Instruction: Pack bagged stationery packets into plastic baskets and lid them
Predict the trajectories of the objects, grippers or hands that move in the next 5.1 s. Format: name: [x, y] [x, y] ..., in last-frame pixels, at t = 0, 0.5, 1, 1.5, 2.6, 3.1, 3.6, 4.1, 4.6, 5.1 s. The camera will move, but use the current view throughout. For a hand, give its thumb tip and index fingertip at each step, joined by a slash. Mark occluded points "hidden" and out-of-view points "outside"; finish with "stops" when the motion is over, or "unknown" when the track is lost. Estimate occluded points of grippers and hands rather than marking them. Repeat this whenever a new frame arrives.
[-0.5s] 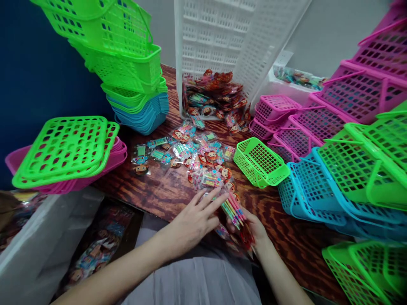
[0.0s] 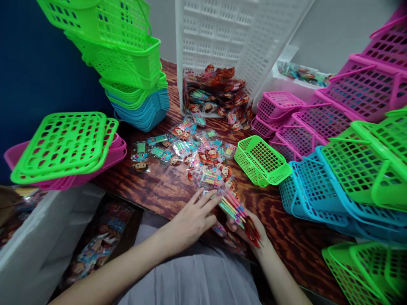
stack of pink and multicolored stationery packets: [238, 216] [241, 203] [221, 220] [221, 219] [222, 214] [219, 222] [217, 228] [213, 222] stops
left hand: [212, 224]/[212, 224] [207, 229]/[208, 230] [204, 230]/[208, 229] [204, 225]/[210, 224] [208, 223]/[214, 219] [208, 224]/[218, 210] [209, 225]/[210, 219] [198, 224]/[209, 207] [200, 222]/[207, 210] [200, 222]/[206, 213]
right hand: [238, 205]/[229, 208] [239, 207]/[237, 190] [221, 227]/[228, 195] [225, 219]/[222, 202] [227, 218]/[224, 202] [220, 205]/[217, 207] [216, 210]/[212, 212] [215, 188]/[213, 190] [216, 184]/[208, 171] [223, 211]/[211, 192]

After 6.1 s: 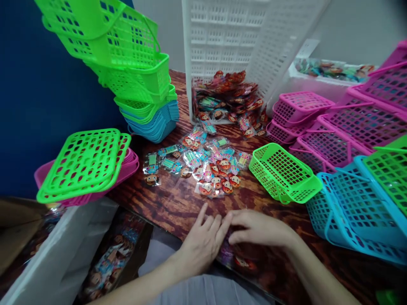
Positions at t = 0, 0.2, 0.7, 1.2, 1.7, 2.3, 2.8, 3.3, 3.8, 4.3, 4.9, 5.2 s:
stack of pink and multicolored stationery packets: [233, 252] [229, 236] [227, 238] [215, 239] [213, 237] [214, 238] [204, 230] [191, 221] [193, 223] [194, 224] [201, 224] [202, 223]
left hand: [220, 237]/[230, 215] [214, 231]/[220, 213] [215, 241]/[217, 219] [200, 240]/[208, 222] [200, 247]/[208, 220] [199, 245]/[209, 220] [188, 240]/[198, 216] [170, 230]/[186, 210] [169, 232]/[187, 214] [169, 229]/[192, 213] [182, 232]/[197, 217] [181, 232]/[198, 212]
right hand: [225, 239]/[220, 236] [222, 201]/[221, 202] [208, 164]/[206, 159] unknown

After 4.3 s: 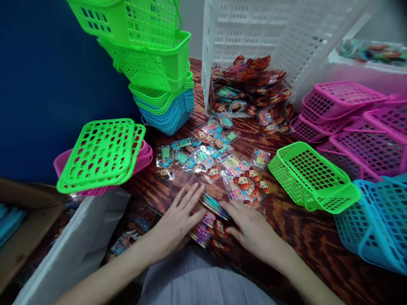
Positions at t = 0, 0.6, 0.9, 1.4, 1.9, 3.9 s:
stack of pink and multicolored stationery packets: [211, 224] [218, 225] [219, 223] [217, 223] [216, 224] [217, 210]
left hand: [185, 226]/[209, 212] [198, 231]/[215, 217] [196, 230]/[215, 211] [198, 230]/[220, 205] [197, 232]/[218, 208] [197, 214]/[215, 202]
right hand: [232, 226]/[218, 207] [231, 203]/[222, 196] [231, 171]/[235, 157] [232, 184]/[231, 173] [231, 191]/[237, 192] [307, 185]/[295, 171]

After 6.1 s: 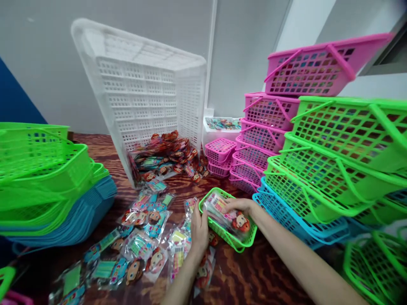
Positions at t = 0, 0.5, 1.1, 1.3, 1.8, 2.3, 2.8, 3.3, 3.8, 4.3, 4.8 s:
stack of pink and multicolored stationery packets: [228, 215] [226, 222] [222, 225] [224, 225] [224, 225] [225, 223] [224, 205] [231, 209] stops
small green plastic basket: [228, 220] [228, 227] [232, 226] [231, 225] [230, 225] [234, 228] [230, 206] stops
stack of yellow and green stationery packets: [186, 253] [186, 253] [186, 253] [186, 253] [186, 253] [186, 253] [194, 260] [176, 289] [191, 277] [184, 276] [184, 288]
left hand: [204, 211]/[199, 201] [203, 218]/[199, 206] [204, 221]/[202, 205] [205, 220]/[207, 206] [205, 221]/[207, 209] [206, 222]/[209, 211] [178, 243]/[182, 236] [150, 280]/[153, 268] [189, 297]/[189, 295] outside/[170, 261] outside
right hand: [222, 215]/[216, 212] [216, 211]/[216, 216] [221, 215]/[220, 211] [216, 218]/[220, 218] [226, 216]/[220, 212] [227, 235]/[217, 230] [223, 214]/[217, 203] [173, 263]/[174, 233] [180, 255]/[175, 247] [196, 285]/[185, 269] [204, 289]/[186, 286]

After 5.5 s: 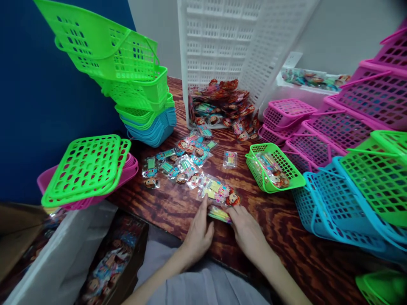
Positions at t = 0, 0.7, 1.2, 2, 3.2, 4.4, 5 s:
stack of yellow and green stationery packets: [219, 213] [217, 223] [215, 223] [222, 224] [223, 220] [220, 228] [220, 229]
left hand: [209, 223]/[206, 195] [206, 222]/[210, 223] [204, 224]/[208, 223] [205, 227]/[212, 221] [202, 223]/[208, 198] [198, 229]/[206, 200] [200, 228]/[207, 199]
right hand: [239, 222]/[226, 214] [229, 200]/[227, 190] [226, 202]/[222, 198] [243, 223]/[229, 211] [231, 221]/[226, 216] [236, 234]/[225, 225] [230, 241]/[225, 227]

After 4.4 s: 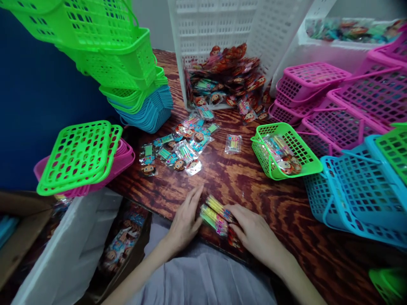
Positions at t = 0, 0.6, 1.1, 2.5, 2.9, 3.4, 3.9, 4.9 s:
left hand: [195, 216]/[202, 188] [197, 216]/[203, 187] [199, 214]/[205, 186] [198, 216]/[204, 187] [198, 216]/[203, 188] [198, 216]/[204, 189] [197, 217]/[203, 188] [214, 219]/[226, 199]
right hand: [234, 223]/[222, 213] [226, 230]/[222, 216] [226, 237]/[226, 208] [230, 250]/[225, 206] [235, 244]/[224, 207] [234, 242]/[221, 208] [234, 240]/[224, 206] [231, 234]/[223, 210]

